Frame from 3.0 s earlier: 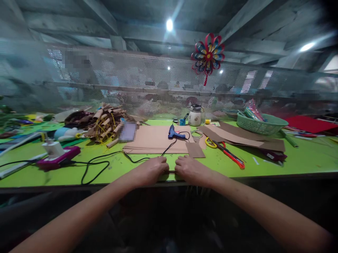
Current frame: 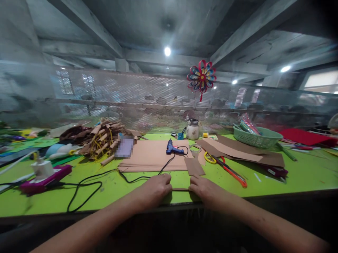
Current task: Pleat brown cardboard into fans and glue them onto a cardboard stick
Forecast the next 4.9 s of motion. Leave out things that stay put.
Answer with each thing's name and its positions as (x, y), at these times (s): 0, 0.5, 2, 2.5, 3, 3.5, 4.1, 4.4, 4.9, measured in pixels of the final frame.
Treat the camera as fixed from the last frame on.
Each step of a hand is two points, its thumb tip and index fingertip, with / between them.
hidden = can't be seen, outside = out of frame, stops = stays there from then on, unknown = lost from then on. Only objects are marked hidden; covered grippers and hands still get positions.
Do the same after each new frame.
rolled brown cardboard stick: (180, 189) (181, 190) (188, 188) (167, 160) (153, 153) stops
small brown cardboard sheet: (194, 166) (194, 166) (194, 166) (194, 166) (192, 166) (195, 166) (195, 159) (182, 159) (182, 180)
left hand: (167, 192)/(167, 195) (168, 194)/(169, 196) (180, 192)/(177, 197) (162, 164)/(163, 162) (146, 150)/(147, 149) (187, 162)/(184, 170) (193, 166)/(192, 171) (188, 160)/(188, 163) (188, 175)/(183, 178)
right hand: (200, 194)/(191, 195) (197, 198)/(195, 198) (198, 189)/(192, 174) (198, 167)/(195, 163) (191, 171)/(190, 168) (199, 163)/(199, 162) (201, 164)/(197, 162) (182, 179)/(182, 167) (189, 168)/(192, 173)

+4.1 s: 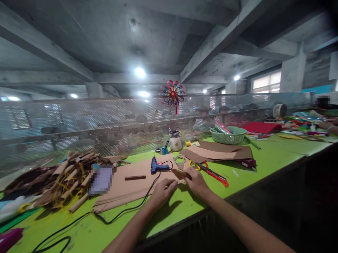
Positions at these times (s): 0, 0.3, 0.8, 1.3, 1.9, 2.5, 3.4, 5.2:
small brown cardboard sheet: (180, 174) (166, 177) (169, 201) (172, 202) (173, 206) (174, 198) stops
left hand: (177, 181)/(178, 187) (171, 176)/(173, 180) (173, 193)/(170, 198) (166, 196)/(163, 199) (166, 198)/(166, 200) (166, 194)/(166, 192) (167, 186)/(163, 190) (171, 182)/(169, 193)
right hand: (186, 177)/(182, 176) (168, 200)/(166, 186) (174, 186)/(178, 190) (179, 186)/(179, 188) (179, 192)/(180, 194) (180, 179)/(177, 180) (179, 184)/(183, 189) (175, 184)/(173, 182)

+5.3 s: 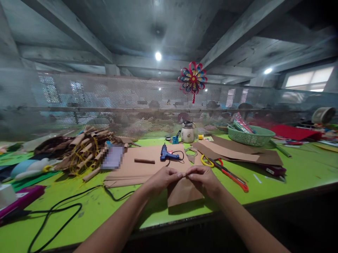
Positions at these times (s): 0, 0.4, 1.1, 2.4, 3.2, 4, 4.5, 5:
left hand: (185, 175)/(178, 184) (186, 176)/(177, 185) (188, 177)/(180, 185) (187, 180)/(187, 179) (182, 180)/(185, 179) (186, 178)/(180, 188) stops
right hand: (188, 177)/(187, 175) (190, 178)/(189, 176) (188, 174)/(188, 179) (189, 177)/(189, 175) (189, 180)/(189, 179) (189, 178)/(189, 176) (187, 176)/(190, 182) (186, 177)/(190, 181)

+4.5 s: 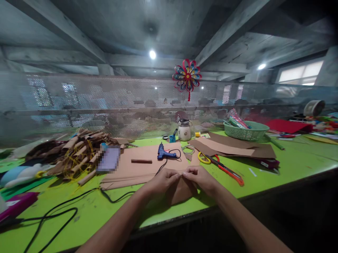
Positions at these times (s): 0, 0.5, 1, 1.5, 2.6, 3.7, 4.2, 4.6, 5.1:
left hand: (184, 175)/(177, 185) (184, 176)/(176, 184) (185, 175)/(174, 183) (185, 175)/(176, 184) (185, 179)/(179, 187) (181, 176)/(173, 184) (175, 186)/(168, 189) (170, 178)/(170, 188) (175, 190)/(166, 196)

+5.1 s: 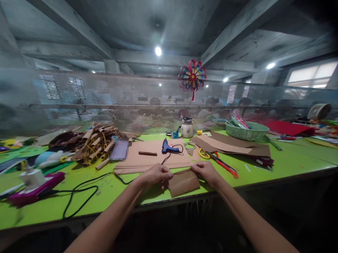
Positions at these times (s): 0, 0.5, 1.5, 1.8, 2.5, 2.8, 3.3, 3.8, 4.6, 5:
left hand: (177, 175)/(170, 181) (174, 177)/(170, 180) (180, 174)/(169, 182) (178, 173)/(170, 182) (176, 174)/(171, 182) (178, 174)/(171, 181) (176, 173)/(171, 180) (174, 172)/(174, 175) (174, 181)/(175, 185) (174, 189)/(177, 192)
right hand: (190, 166)/(192, 172) (185, 170)/(189, 175) (186, 172)/(189, 177) (179, 175)/(180, 177) (177, 174)/(182, 176) (177, 174)/(180, 176) (178, 172)/(180, 175) (182, 171)/(183, 173) (190, 177)/(187, 182) (192, 185)/(190, 189)

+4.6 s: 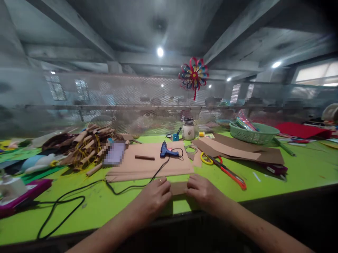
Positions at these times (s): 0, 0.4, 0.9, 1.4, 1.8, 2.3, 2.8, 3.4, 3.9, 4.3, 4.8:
small brown cardboard sheet: (179, 188) (181, 192) (178, 191) (177, 191) (178, 191) (176, 192) (175, 193) (176, 193) (175, 194) (177, 193) (174, 206)
left hand: (170, 194)/(171, 198) (171, 203)/(174, 206) (170, 201)/(170, 207) (168, 198)/(170, 199) (168, 198)/(172, 199) (168, 198)/(174, 199) (168, 201)/(173, 206) (160, 205)/(165, 212) (157, 209)/(161, 214) (172, 202)/(173, 205) (165, 193)/(170, 197)
right hand: (189, 188)/(187, 195) (192, 198)/(189, 204) (188, 199)/(187, 205) (186, 196)/(186, 197) (187, 195)/(186, 196) (187, 197)/(184, 197) (189, 196)/(180, 200) (198, 199)/(188, 202) (200, 204)/(193, 208) (187, 203)/(183, 203) (185, 194)/(183, 196)

